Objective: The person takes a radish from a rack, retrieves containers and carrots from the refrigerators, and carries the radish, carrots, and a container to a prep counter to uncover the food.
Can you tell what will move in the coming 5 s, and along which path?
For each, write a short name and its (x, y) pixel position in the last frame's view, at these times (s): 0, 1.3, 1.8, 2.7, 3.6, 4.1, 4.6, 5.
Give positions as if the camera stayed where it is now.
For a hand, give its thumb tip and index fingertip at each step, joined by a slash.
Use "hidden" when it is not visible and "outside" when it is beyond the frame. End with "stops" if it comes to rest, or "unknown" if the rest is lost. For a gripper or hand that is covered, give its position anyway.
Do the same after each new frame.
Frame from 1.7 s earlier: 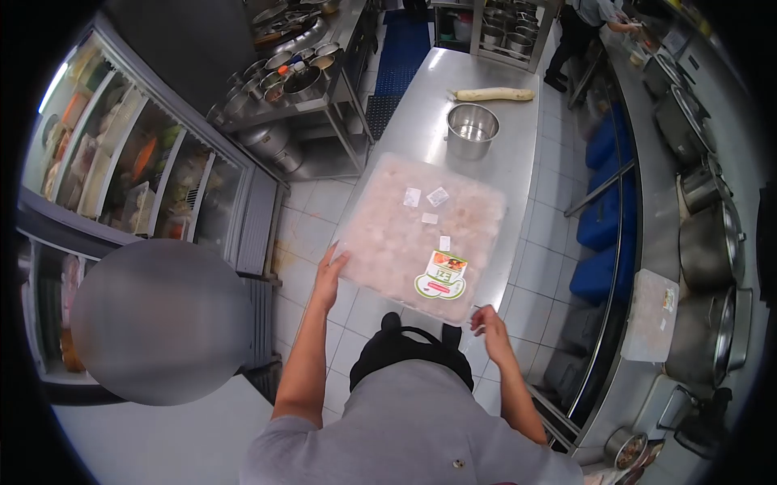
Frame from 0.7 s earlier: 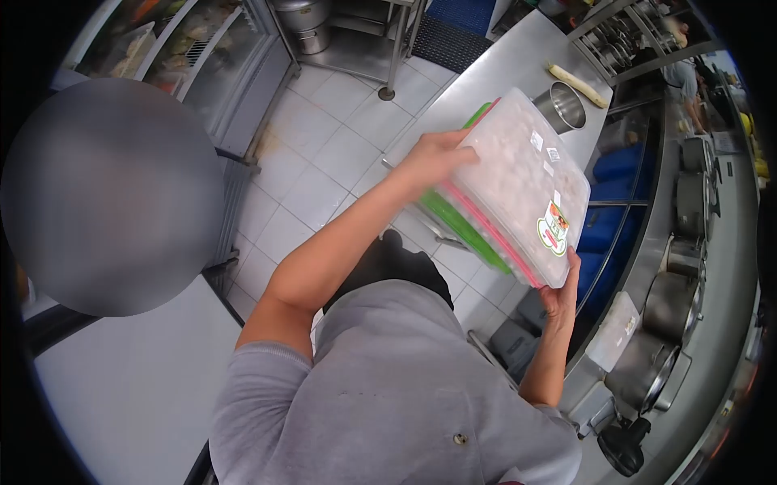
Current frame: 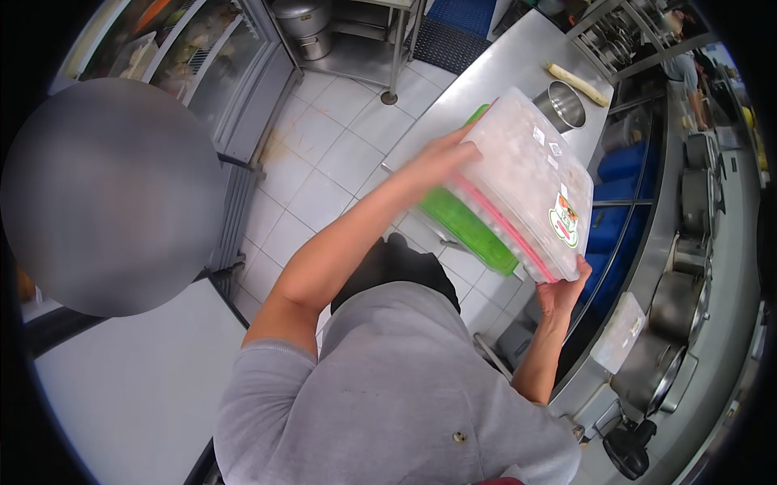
clear food containers with pink rim: (524, 186) (85, 227) (79, 233) (69, 237) (58, 260) stops
green-lidded food container: (471, 218) (471, 218) (471, 218) (471, 218) (489, 212) (405, 252) (155, 270) (62, 246)
left hand: (477, 158)/(484, 131) (69, 305)/(66, 300) (78, 278)/(84, 289) (59, 247)/(60, 246) (415, 213)/(413, 197) (329, 289)/(336, 267) (173, 359)/(176, 332) (73, 314)/(73, 300)
right hand: (583, 256)/(563, 235) (73, 181)/(81, 192) (70, 222)/(61, 203) (177, 238)/(180, 234) (495, 276)/(496, 262) (446, 324)/(433, 304) (233, 281)/(234, 255) (63, 192)/(70, 197)

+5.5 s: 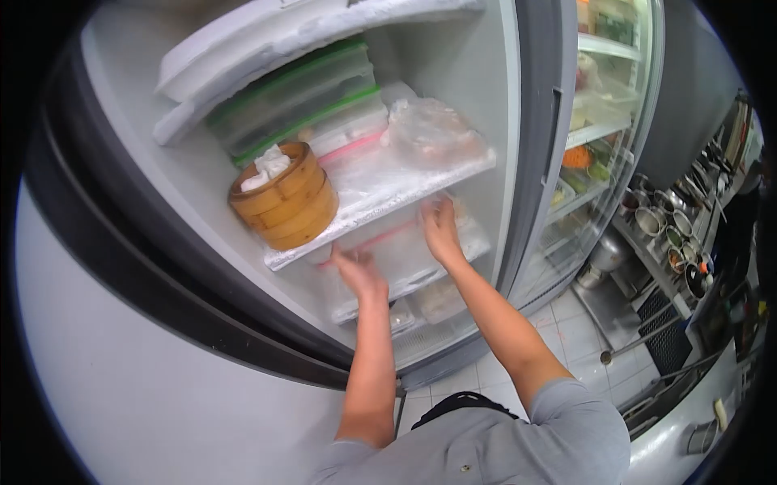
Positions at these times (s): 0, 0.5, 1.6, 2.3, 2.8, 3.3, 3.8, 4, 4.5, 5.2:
green-lidded food container: (364, 230) (293, 212) (293, 212) (293, 212) (293, 212) (293, 212) (293, 212) (293, 212) (293, 212) hidden
gray refrigerator door: (146, 382) (146, 382) (177, 369) (336, 398) (336, 398) (336, 398) (235, 385) (217, 396) (246, 409) (341, 275)
left hand: (323, 252)/(327, 250) (420, 320)/(414, 307) outside (385, 394)/(386, 387) (407, 380)/(407, 385) (408, 427)/(407, 427) outside outside outside/(426, 484) (512, 405)/(497, 414)
right hand: (421, 207)/(431, 202) (520, 436)/(523, 439) outside (502, 448)/(503, 452) (511, 471)/(511, 476) outside outside outside outside outside

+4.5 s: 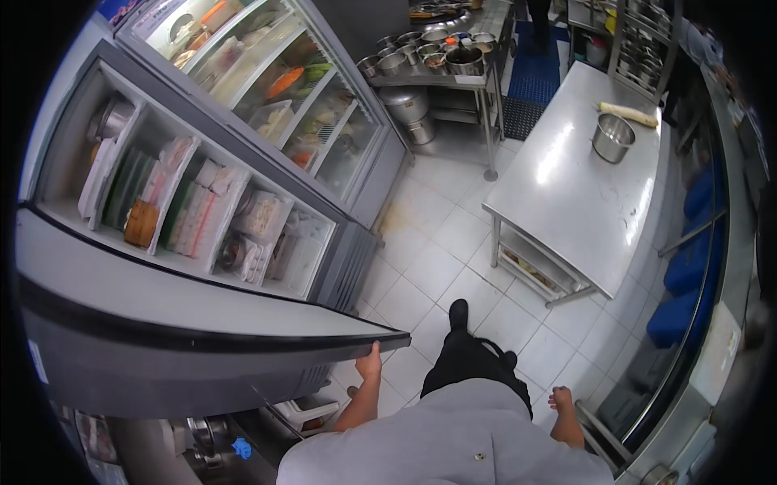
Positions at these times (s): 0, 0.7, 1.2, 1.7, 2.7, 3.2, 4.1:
gray refrigerator door: (194, 333) (196, 214) (219, 171) (224, 155) (273, 182) stops
left hand: (376, 343)/(368, 347) (367, 232)/(370, 250) (296, 191)/(293, 187) (289, 203)/(285, 195) (582, 315)/(586, 308) (652, 337)/(654, 331) (722, 299)/(716, 312)
right hand: (553, 389)/(553, 390) (515, 319)/(517, 321) (512, 276)/(511, 285) (528, 316)/(524, 325) (597, 392)/(593, 392) (705, 361)/(694, 352) (710, 357)/(708, 348)

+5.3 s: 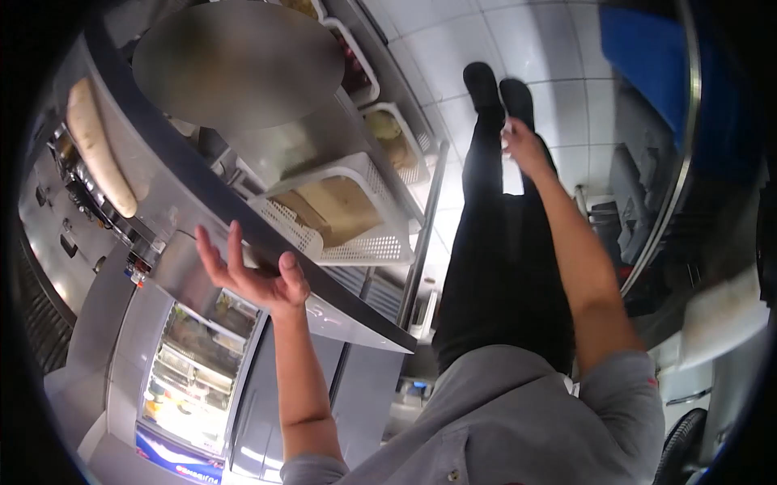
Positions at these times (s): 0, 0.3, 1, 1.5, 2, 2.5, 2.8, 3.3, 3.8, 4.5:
glass refrigerator door: (194, 376) (194, 376) (194, 376) (194, 376) (194, 376) (194, 376) (194, 376) (222, 361) (212, 364) (190, 317)
left hand: (288, 253)/(227, 226) (281, 249)/(241, 214) (270, 275)/(224, 264) (419, 386)/(409, 389) (427, 342)/(427, 337) (351, 357)/(349, 356) (278, 397)/(276, 399) (255, 385)/(258, 395) (259, 382)/(259, 388) (245, 313)/(247, 314)
right hand: (505, 137)/(513, 122) (500, 141)/(505, 130) (545, 152)/(546, 145) (576, 226)/(579, 219) (485, 303)/(495, 295) (327, 342)/(327, 337) (278, 356)/(275, 354) (254, 351)/(255, 352) (255, 350)/(255, 356) (223, 275)/(213, 268)

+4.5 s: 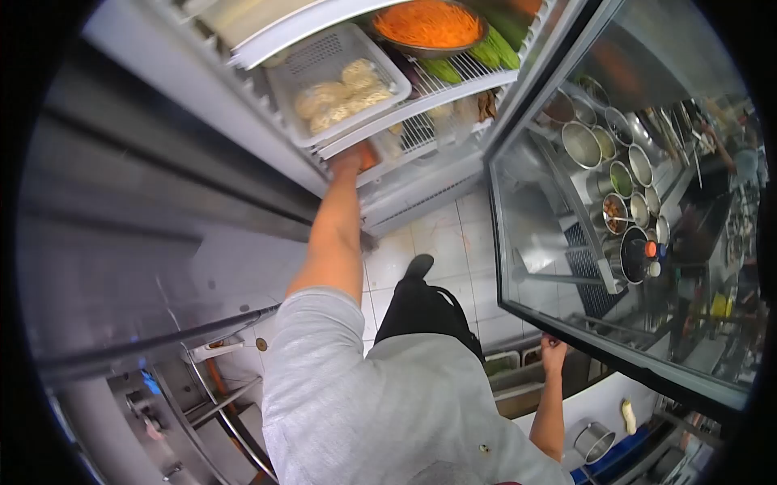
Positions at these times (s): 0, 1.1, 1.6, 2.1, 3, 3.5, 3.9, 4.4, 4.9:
glass refrigerator door: (625, 206) (625, 206) (625, 206) (625, 206) (625, 206) (625, 206) (622, 191) (624, 155) (476, 123)
orange carrot: hidden (377, 260) (327, 333) (308, 328) (333, 321) (463, 267) (447, 338) (391, 423) outside
orange carrot: hidden hidden hidden (356, 148) (376, 164) (484, 265) (467, 344) (403, 430) outside
left hand: (356, 144)/(344, 137) (378, 253)/(365, 241) (329, 319)/(334, 320) (304, 308)/(318, 318) (329, 314)/(347, 306) (460, 258)/(485, 236) (449, 337)/(481, 322) (395, 424)/(415, 420) outside
right hand: (544, 341)/(555, 327) (446, 240)/(445, 233) (345, 161)/(352, 153) (358, 163)/(357, 153) (375, 170)/(382, 152) (504, 304)/(518, 282) (676, 355)/(667, 326) (538, 403)/(545, 376) outside

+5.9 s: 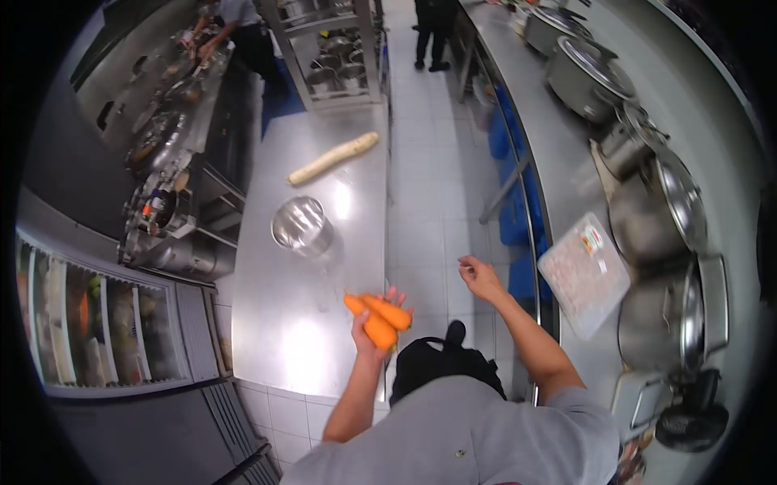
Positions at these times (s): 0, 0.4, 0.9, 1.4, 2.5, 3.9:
clear container of meat: (584, 274) (584, 274) (584, 274) (584, 274) (590, 247) (479, 20)
orange carrot: (370, 323) (382, 287) (356, 199) (460, 186) (476, 100) outside
orange carrot: (387, 312) (393, 272) (368, 187) (476, 188) (488, 104) outside
long white radish: (334, 159) (331, 164) (358, 179) (470, 203) (481, 146) (422, 15)
left hand: (368, 306)/(383, 293) (371, 269)/(380, 256) (359, 197)/(366, 188) (460, 176)/(472, 169) (476, 93)/(487, 96) outside
right hand: (465, 272)/(465, 264) (354, 158)/(348, 138) (379, 181)/(382, 174) (512, 227)/(519, 222) (593, 241)/(590, 246) (479, 13)/(478, 17)

